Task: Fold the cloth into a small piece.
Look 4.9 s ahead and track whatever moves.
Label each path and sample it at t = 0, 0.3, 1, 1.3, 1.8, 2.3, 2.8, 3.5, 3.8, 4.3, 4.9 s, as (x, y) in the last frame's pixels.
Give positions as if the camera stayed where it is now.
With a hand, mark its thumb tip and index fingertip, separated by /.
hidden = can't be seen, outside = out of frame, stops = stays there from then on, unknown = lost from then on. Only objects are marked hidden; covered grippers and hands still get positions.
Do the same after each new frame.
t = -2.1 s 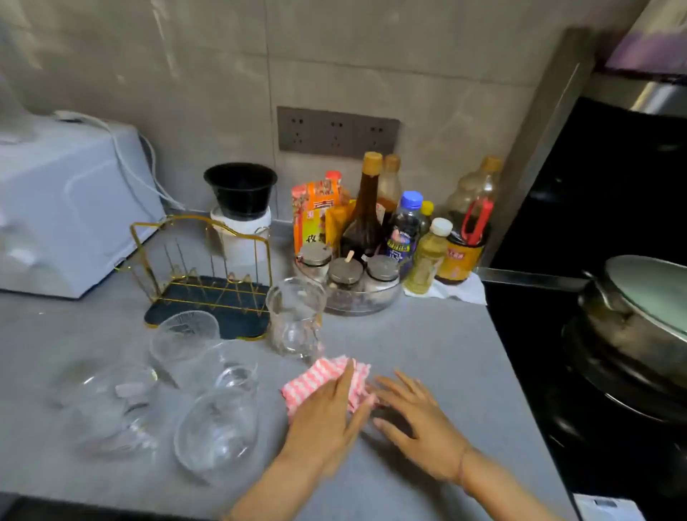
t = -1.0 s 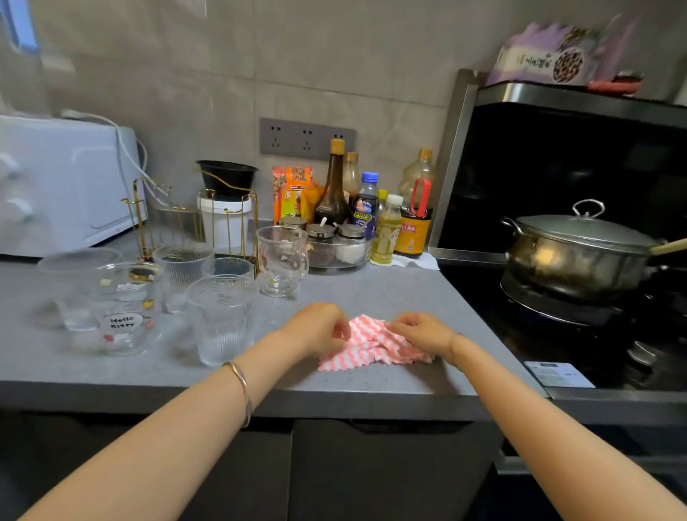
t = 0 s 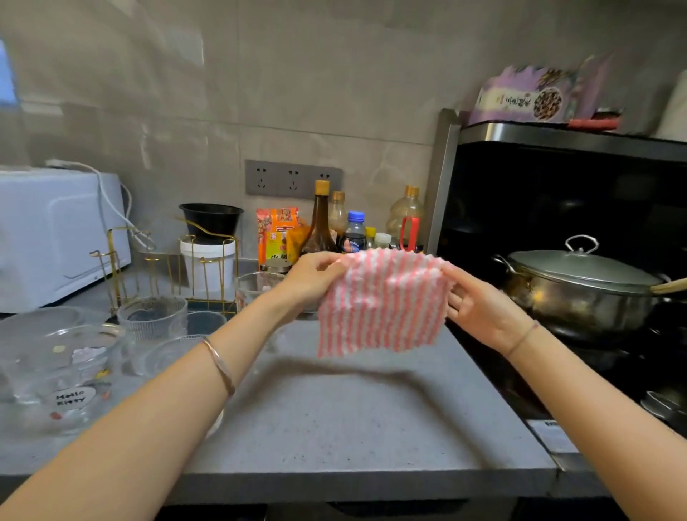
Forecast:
pink and white striped cloth: (383, 302) (389, 383) (395, 408) (408, 412) (390, 396) (379, 400) (391, 416) (419, 413) (416, 415) (420, 409) (420, 411)
left hand: (350, 255)/(358, 256) (341, 366)/(344, 368) (355, 363)/(356, 358) (382, 389)/(380, 369) (366, 373)/(361, 356) (358, 398)/(359, 367) (348, 410)/(356, 409) (411, 421)/(406, 414) (409, 380)/(392, 406) (395, 399)/(389, 402) (414, 423)/(407, 409)
right hand: (438, 265)/(426, 260) (441, 370)/(424, 371) (438, 389)/(442, 392) (426, 396)/(443, 411) (424, 380)/(424, 359) (400, 402)/(387, 378) (355, 482)/(358, 447) (446, 392)/(435, 403) (438, 406)/(437, 409) (442, 392)/(447, 397) (433, 443)/(428, 417)

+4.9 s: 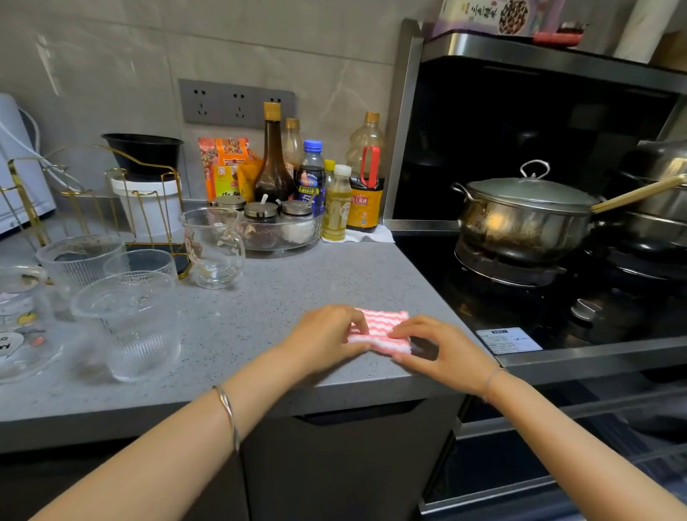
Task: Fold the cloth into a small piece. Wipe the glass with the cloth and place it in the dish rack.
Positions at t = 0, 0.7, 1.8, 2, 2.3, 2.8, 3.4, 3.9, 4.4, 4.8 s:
pink and white striped cloth: (380, 331) (265, 273) (211, 310) (259, 262) (280, 200) (207, 215) (220, 185) (224, 177) (196, 213) (209, 198)
clear ribbed glass: (132, 325) (132, 325) (127, 325) (156, 262) (207, 220) (194, 171) (205, 209) (205, 205) (199, 193) (202, 193)
left hand: (374, 341)/(368, 331) (256, 221)/(264, 219) (171, 328)/(125, 308) (158, 250)/(176, 257) (196, 208)/(240, 220) (170, 164)/(241, 186) (193, 187)/(239, 186) (192, 181)/(246, 194) (175, 174)/(240, 194) (173, 170)/(242, 186)
right hand: (392, 357)/(387, 336) (276, 257)/(255, 264) (211, 285)/(189, 292) (271, 237)/(243, 236) (286, 169)/(262, 157) (204, 243)/(177, 202) (219, 214)/(192, 163) (216, 192)/(198, 161) (194, 242)/(165, 194) (199, 218)/(172, 190)

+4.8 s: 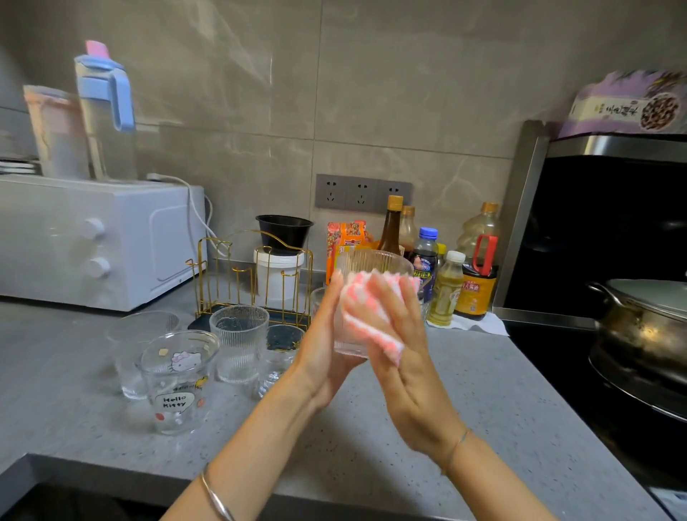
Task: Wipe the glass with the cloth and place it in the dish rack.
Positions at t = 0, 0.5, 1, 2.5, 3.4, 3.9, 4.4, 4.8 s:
pink and white striped cloth: (378, 308) (381, 306) (386, 292) (389, 291) (389, 277) (355, 334) (386, 279) (361, 338)
clear ribbed glass: (369, 302) (361, 314) (361, 311) (359, 317) (358, 322) (357, 292) (355, 317) (353, 293)
left hand: (341, 275)/(392, 289) (358, 284)/(382, 297) (350, 280)/(390, 291) (348, 283)/(385, 294) (348, 286)/(387, 297) (324, 274)/(392, 301) (331, 284)/(387, 296) (327, 266)/(388, 290)
right hand: (371, 329)/(344, 296) (379, 330)/(376, 280) (380, 314)/(366, 272) (384, 315)/(385, 265) (385, 299)/(394, 243) (348, 364)/(321, 321) (383, 302)/(387, 246) (357, 365)/(333, 318)

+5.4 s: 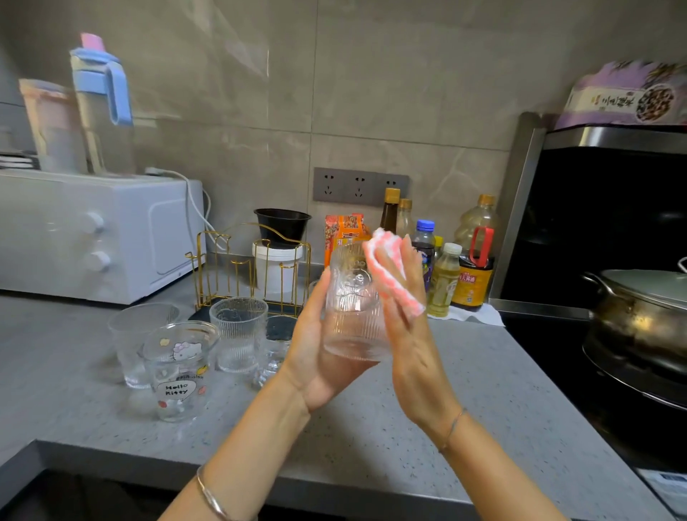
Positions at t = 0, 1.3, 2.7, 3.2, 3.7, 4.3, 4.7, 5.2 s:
pink and white striped cloth: (391, 269) (356, 327) (419, 336) (404, 337) (404, 343) (424, 322) (428, 315) (421, 336)
clear ribbed glass: (360, 302) (354, 284) (384, 347) (392, 346) (397, 335) (413, 322) (396, 318) (414, 336)
left hand: (335, 273)/(393, 285) (326, 262)/(383, 279) (374, 313)/(394, 328) (383, 304)/(378, 313) (359, 286)/(387, 316) (378, 283)/(385, 268) (375, 284)/(378, 284) (403, 319)/(387, 273)
right hand: (384, 291)/(388, 249) (352, 355)/(329, 317) (399, 356)/(398, 349) (379, 350)/(369, 333) (374, 373)/(371, 342) (405, 326)/(392, 303) (408, 321)/(397, 294) (404, 329)/(384, 309)

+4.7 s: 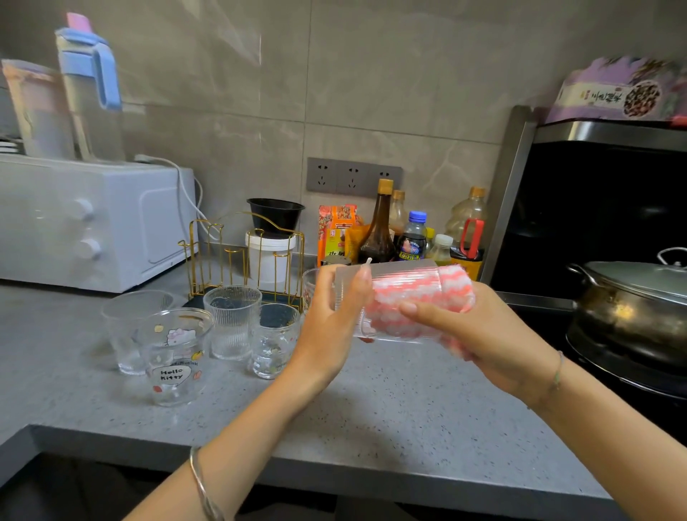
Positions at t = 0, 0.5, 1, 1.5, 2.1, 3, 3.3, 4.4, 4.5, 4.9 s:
pink and white striped cloth: (419, 299) (412, 318) (405, 318) (406, 329) (408, 330) (396, 317) (395, 325) (408, 336) (401, 349) (416, 338)
clear ribbed glass: (389, 302) (405, 318) (394, 319) (400, 328) (399, 328) (382, 316) (389, 325) (393, 342) (380, 361) (371, 359)
left hand: (369, 269)/(371, 270) (395, 300)/(380, 259) (374, 268)/(364, 272) (384, 310)/(377, 272) (385, 307)/(374, 280) (361, 293)/(361, 292) (374, 321)/(357, 272) (361, 283)/(386, 297) (376, 296)/(400, 331) (384, 309)/(393, 326)
right hand: (400, 303)/(390, 279) (396, 310)/(377, 293) (378, 340)/(371, 304) (390, 319)/(376, 299) (386, 331)/(367, 306) (371, 341)/(362, 318) (381, 319)/(359, 309) (391, 360)/(379, 331) (388, 379)/(376, 349) (409, 296)/(396, 337)

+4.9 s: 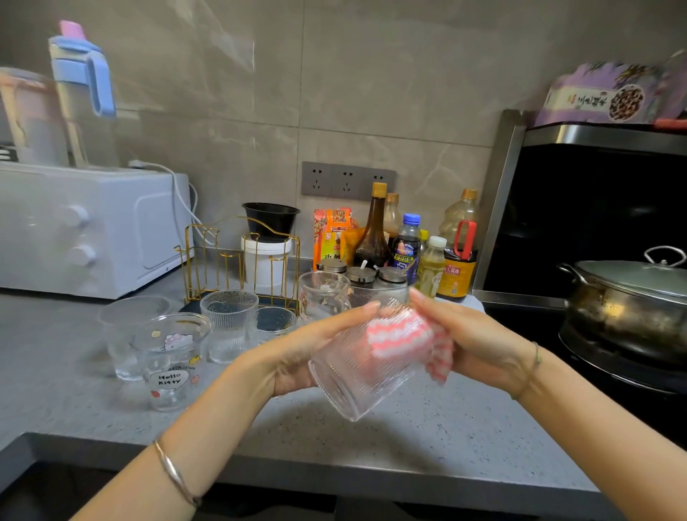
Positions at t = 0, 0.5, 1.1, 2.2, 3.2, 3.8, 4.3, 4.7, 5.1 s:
pink and white striped cloth: (411, 338) (385, 270) (355, 317) (365, 254) (401, 284) (425, 271) (424, 260) (429, 255) (422, 258)
clear ribbed glass: (367, 360) (372, 321) (347, 290) (367, 313) (378, 304) (383, 298) (377, 283) (386, 281) (382, 286)
left hand: (380, 311)/(388, 328) (364, 270)/(390, 296) (322, 247)/(382, 285) (333, 257)/(388, 271) (421, 346)/(377, 271) (407, 317)/(386, 278) (362, 267)/(411, 284) (426, 313)/(392, 259) (387, 291)/(398, 283)
right hand: (403, 297)/(392, 338) (408, 274)/(366, 262) (351, 362)/(329, 323) (352, 278)/(339, 232) (379, 251)/(390, 285) (407, 229)/(407, 273) (425, 218)/(402, 249) (415, 219)/(413, 256) (425, 217)/(403, 258)

